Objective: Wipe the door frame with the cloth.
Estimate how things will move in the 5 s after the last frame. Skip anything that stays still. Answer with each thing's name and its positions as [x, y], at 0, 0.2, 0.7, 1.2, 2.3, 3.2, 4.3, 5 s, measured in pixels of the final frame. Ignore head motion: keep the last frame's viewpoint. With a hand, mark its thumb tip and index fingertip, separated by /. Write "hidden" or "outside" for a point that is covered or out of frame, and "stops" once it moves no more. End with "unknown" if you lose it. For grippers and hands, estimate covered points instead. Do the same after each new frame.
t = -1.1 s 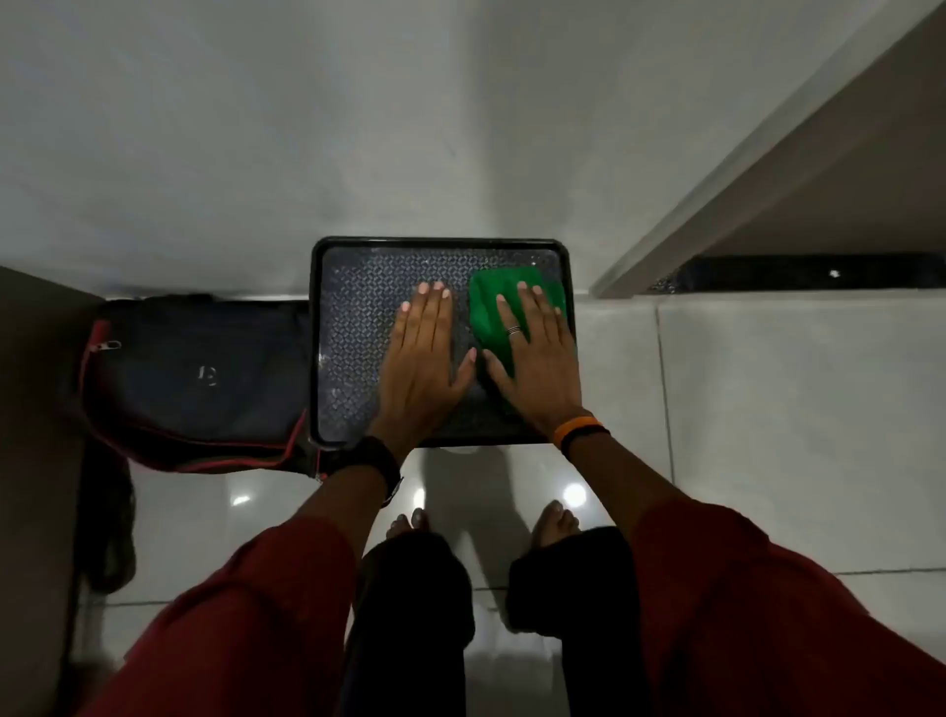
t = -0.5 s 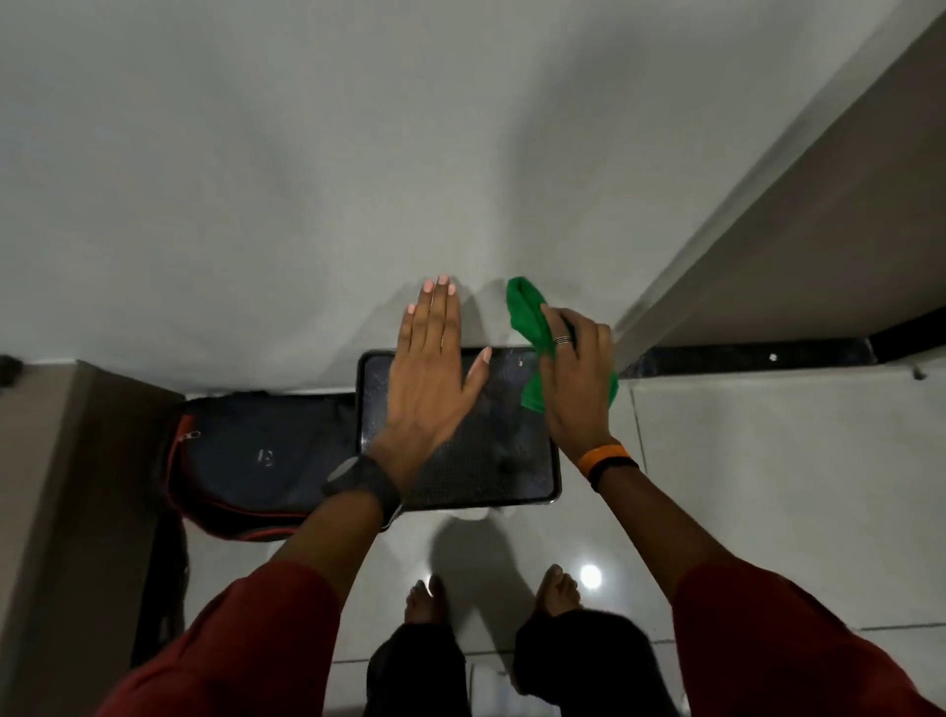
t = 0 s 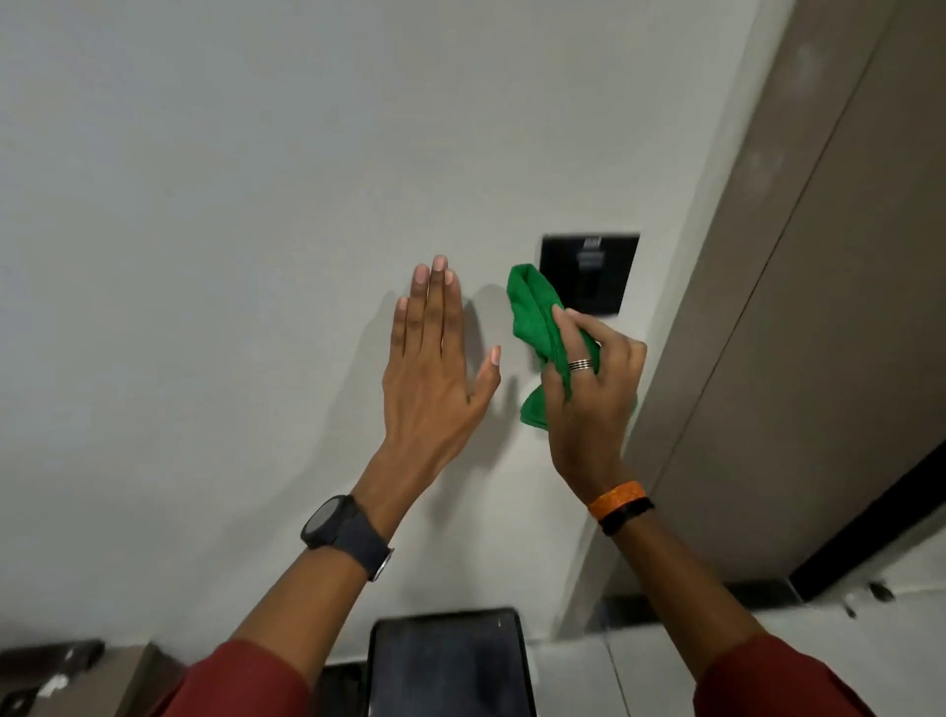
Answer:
green cloth: [553, 343] [625, 123] outside outside outside outside outside [725, 318]
left hand: [487, 340]/[436, 273] [548, 149]/[483, 34] outside outside outside [695, 79]/outside [692, 52]/outside [596, 308]/[602, 243]
right hand: [567, 363]/[572, 313] [643, 153]/[670, 64] outside outside outside outside outside [697, 332]/[713, 290]

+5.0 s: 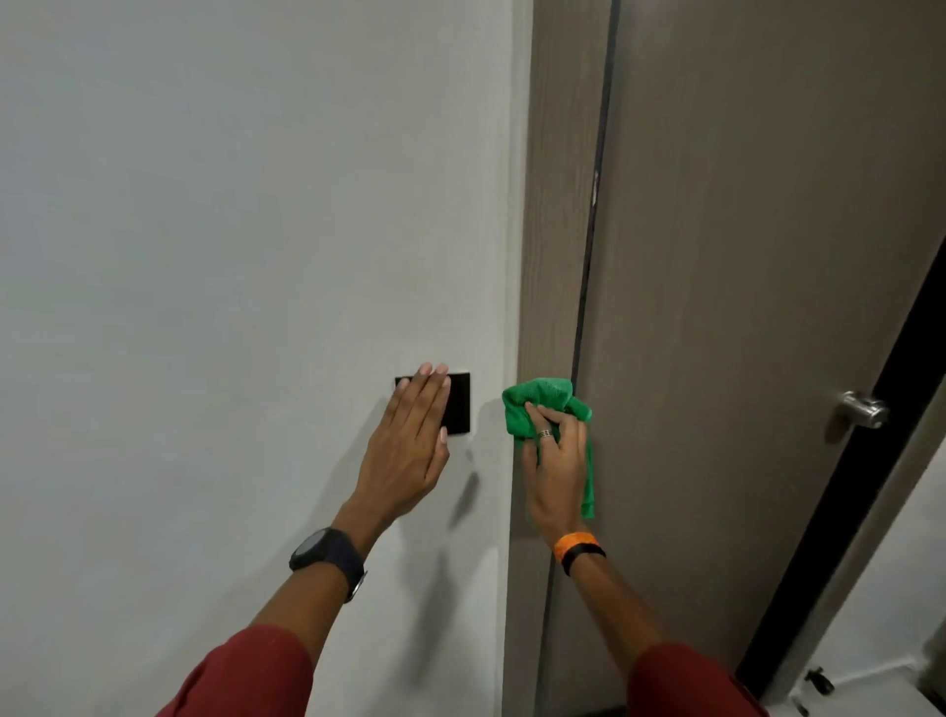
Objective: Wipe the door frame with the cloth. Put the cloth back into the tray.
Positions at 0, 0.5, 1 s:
green cloth: [551, 426] [456, 655] outside
left hand: [438, 425]/[440, 375] [368, 680]/[369, 627] outside
right hand: [534, 438]/[539, 404] [448, 637]/[444, 637] outside

